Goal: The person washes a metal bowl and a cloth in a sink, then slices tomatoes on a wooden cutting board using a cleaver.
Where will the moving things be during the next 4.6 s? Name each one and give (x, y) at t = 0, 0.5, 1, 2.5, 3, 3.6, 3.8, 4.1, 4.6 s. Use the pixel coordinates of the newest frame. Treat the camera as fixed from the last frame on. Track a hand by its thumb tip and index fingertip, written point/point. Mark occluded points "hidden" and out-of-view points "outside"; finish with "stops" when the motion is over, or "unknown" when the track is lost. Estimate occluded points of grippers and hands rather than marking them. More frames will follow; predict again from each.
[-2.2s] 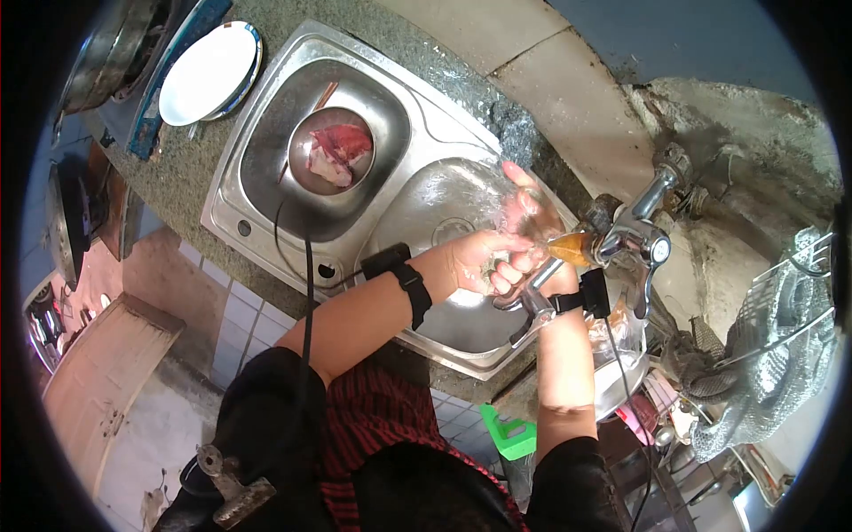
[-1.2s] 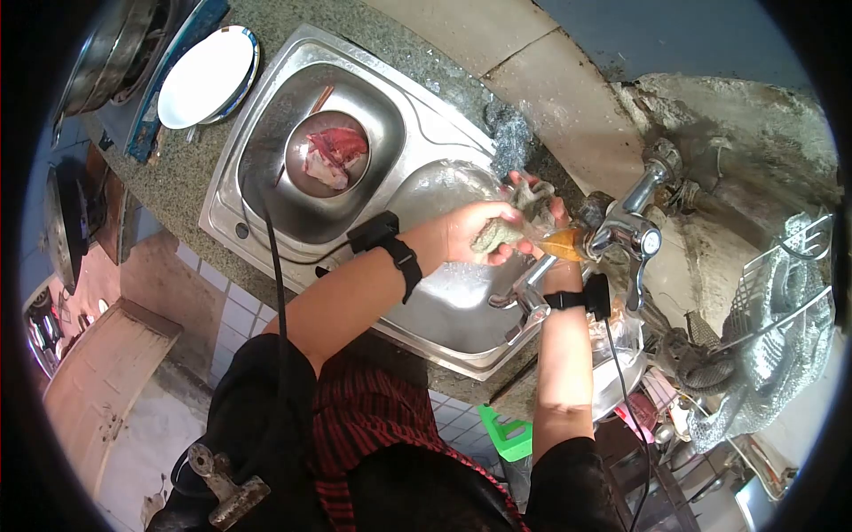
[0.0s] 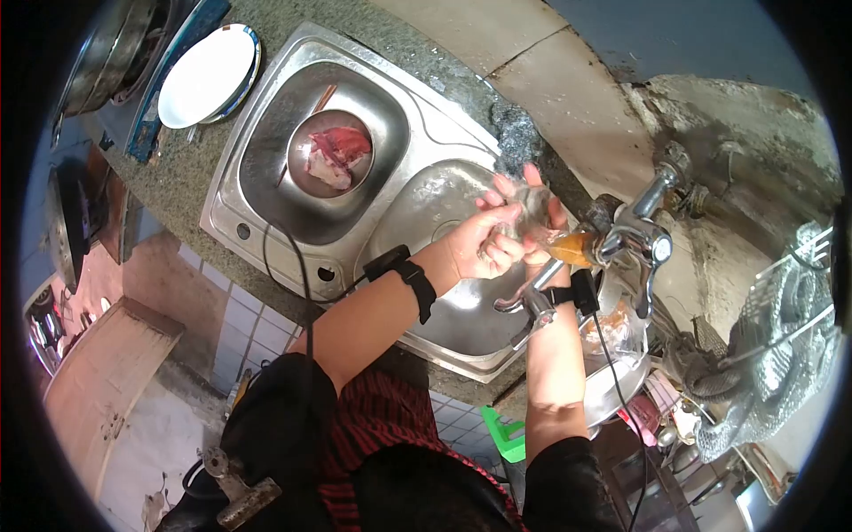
grey-green dishcloth: (527, 215) (519, 230) (514, 221) (509, 265) (497, 242) (453, 308) (438, 379) (474, 469) (474, 381)
chrome faucet handle: (655, 263) (655, 263) (655, 263) (655, 263) (655, 263) (635, 253) (651, 273) stops
left hand: (519, 207)/(530, 231) (528, 243)/(522, 237) (516, 224)/(518, 216) (520, 273)/(513, 275) (526, 225)/(527, 218) (491, 288)/(492, 299) (473, 357)/(482, 387) (490, 454)/(465, 482) (477, 401)/(478, 386)
right hand: (561, 195)/(522, 178) (528, 183)/(526, 209) (561, 190)/(525, 196) (524, 195)/(517, 221) (552, 240)/(538, 229) (598, 335)/(631, 289) (552, 407)/(607, 318) (509, 486)/(527, 397) (509, 362)/(504, 353)

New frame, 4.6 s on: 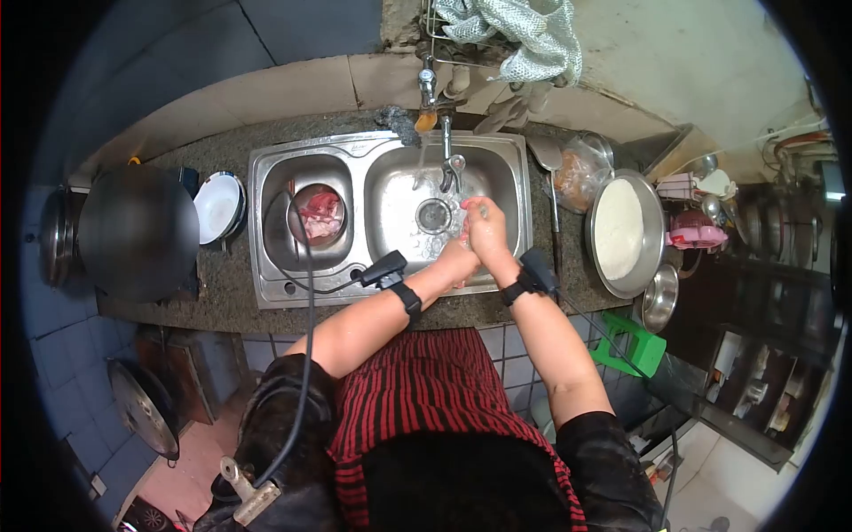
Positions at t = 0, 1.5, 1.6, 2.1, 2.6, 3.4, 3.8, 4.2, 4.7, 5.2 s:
grey-green dishcloth: (467, 239) (468, 243) (469, 243) (463, 245) (476, 280) (628, 438) (655, 438) (668, 443) (672, 455) (651, 463)
left hand: (486, 255)/(480, 248) (493, 264)/(484, 268) (488, 265)/(478, 264) (464, 255)/(451, 240) (464, 271)/(472, 279) (641, 411)/(639, 411) (668, 428)/(659, 437) (672, 433)/(666, 440) (676, 452)/(672, 455) (651, 466)/(646, 467)
right hand: (468, 204)/(463, 204) (454, 191)/(433, 182) (458, 195)/(441, 189) (480, 210)/(473, 205) (505, 273)/(496, 268) (634, 457)/(631, 448) (665, 433)/(663, 428) (675, 446)/(672, 447) (633, 489)/(632, 494) (628, 491)/(622, 498)

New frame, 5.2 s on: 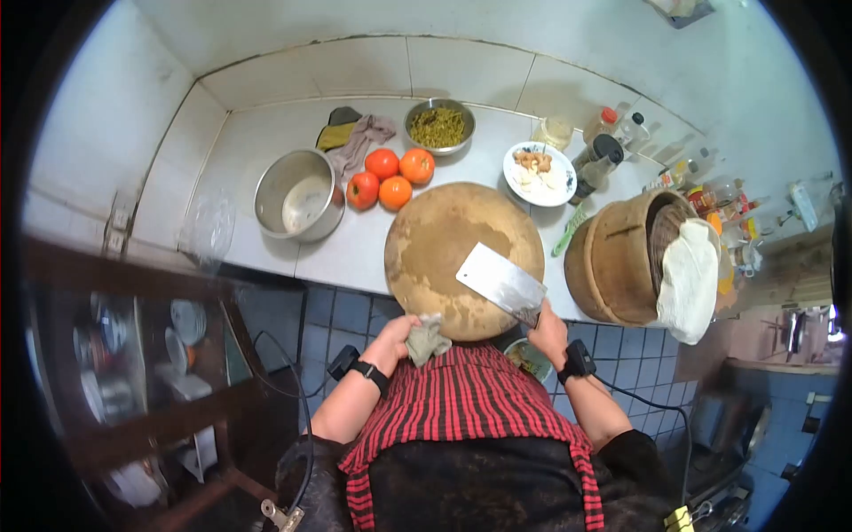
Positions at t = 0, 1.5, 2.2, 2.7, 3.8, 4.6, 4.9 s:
grey-green dishcloth: (427, 340) (392, 229) (494, 336) (350, 257) stops
cleaver with wooden handle: (503, 282) (556, 323) (537, 312) (474, 238) (452, 222) stops
left hand: (419, 323)/(432, 318) (394, 244)/(398, 229) (480, 325)/(490, 312) (341, 225)/(336, 228) (558, 419)/(559, 418) (638, 489)/(636, 487) (634, 499)/(633, 497)
right hand: (533, 327)/(542, 301) (545, 371)/(547, 365) (537, 368)/(540, 364) (481, 288)/(493, 280) (564, 497)/(565, 494) outside outside

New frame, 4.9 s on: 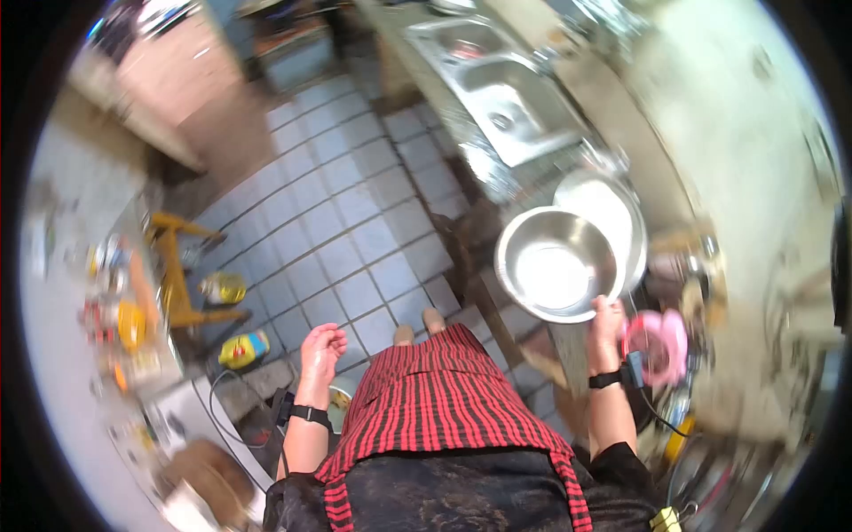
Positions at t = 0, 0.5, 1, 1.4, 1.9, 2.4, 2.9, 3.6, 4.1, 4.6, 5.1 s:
large steel bowl: (558, 263) (389, 124) outside outside outside outside outside outside stops
wooden steamer bucket with lid and white cloth: (206, 489) (206, 489) (206, 489) (206, 489) (195, 486) (195, 489) (201, 476) (214, 499) outside outside outside
left hand: (330, 333)/(332, 327) (326, 445)/(324, 441) outside outside outside outside outside outside/(219, 530) unknown
right hand: (600, 297)/(602, 302) (486, 91)/(480, 79) (293, 512)/(283, 509) (207, 522)/(209, 493) (167, 494)/(170, 483) (163, 491)/(168, 486) (160, 474)/(166, 466) (192, 514)/(199, 513) outside/(240, 531) outside outside

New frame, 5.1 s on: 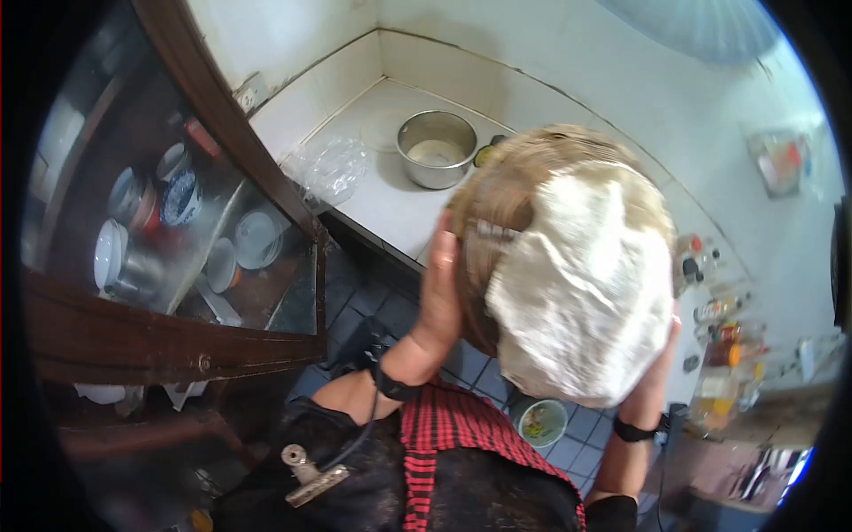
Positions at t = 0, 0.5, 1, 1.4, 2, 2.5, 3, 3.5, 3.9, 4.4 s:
large steel bowl: (517, 224) (517, 224) (517, 224) (517, 224) (555, 288) (651, 380) (659, 361) stops
wooden steamer bucket with lid and white cloth: (562, 259) (398, 216) (368, 166) (364, 149) stops
white dish of ginger and garlic: (652, 273) (652, 273) (652, 273) (652, 273) (652, 273) (652, 273) (651, 265) (630, 238) (599, 225) (618, 236)
small steel bowl: hidden hidden hidden hidden hidden hidden hidden (644, 270) (643, 262) (657, 256)
left hand: (453, 241)/(485, 221) (314, 198)/(341, 191) (297, 175)/(317, 171) (330, 191)/(334, 195) (504, 252)/(497, 247) (565, 276)/(563, 277) (627, 269)/(623, 275) (599, 237)/(598, 234) (568, 232)/(566, 228) (594, 240)/(591, 238)
right hand: (676, 312)/(645, 292) (462, 192)/(466, 189) (416, 138)/(439, 141) (428, 150)/(448, 142) (614, 322)/(617, 319) (649, 407)/(650, 411) (639, 374)/(630, 374) (649, 303)/(644, 303) (639, 276)/(634, 279) (646, 256)/(638, 262)

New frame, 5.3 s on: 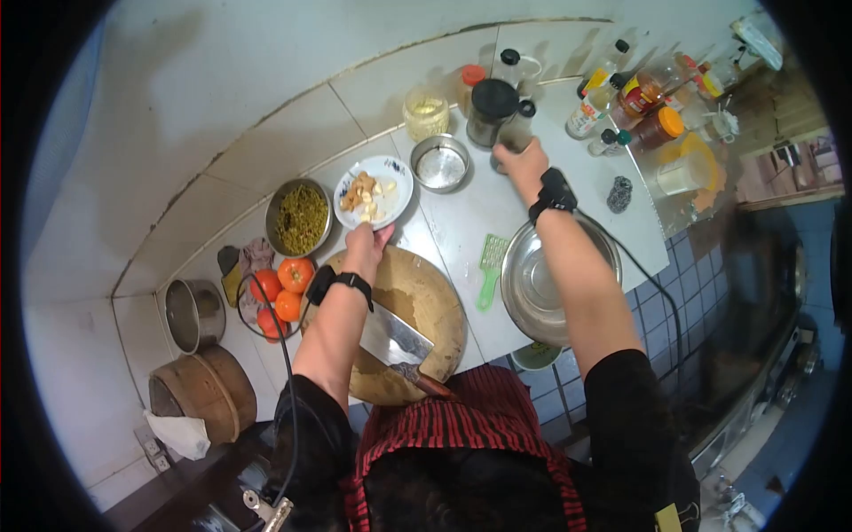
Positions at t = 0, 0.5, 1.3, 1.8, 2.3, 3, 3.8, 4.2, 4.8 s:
cleaver with wooden handle: (397, 342) (397, 342) (379, 345) (409, 343) (381, 349) (365, 354) (344, 334) (352, 329) (354, 339)
dark sauce bottle: (513, 137) (531, 131) (525, 140) stops
orange-red tomato: (289, 305) (290, 304) (291, 304) (346, 352) (345, 347) (364, 350) (359, 347) (365, 348) (343, 350)
left hand: (371, 222)/(371, 213) (346, 220)/(354, 224) (292, 324)/(276, 297) (326, 359)/(340, 343) (332, 351)/(329, 330) (349, 355)/(347, 334) (341, 349)/(347, 337) (359, 366)/(341, 331) (334, 363)/(325, 337)
right hand: (496, 147)/(519, 141) (504, 174)/(522, 161) (403, 400)/(411, 372) (415, 395)/(424, 383) (388, 403)/(396, 393) (372, 408)/(381, 399) (355, 385)/(366, 383) (363, 380)/(373, 373) (365, 392)/(376, 389)

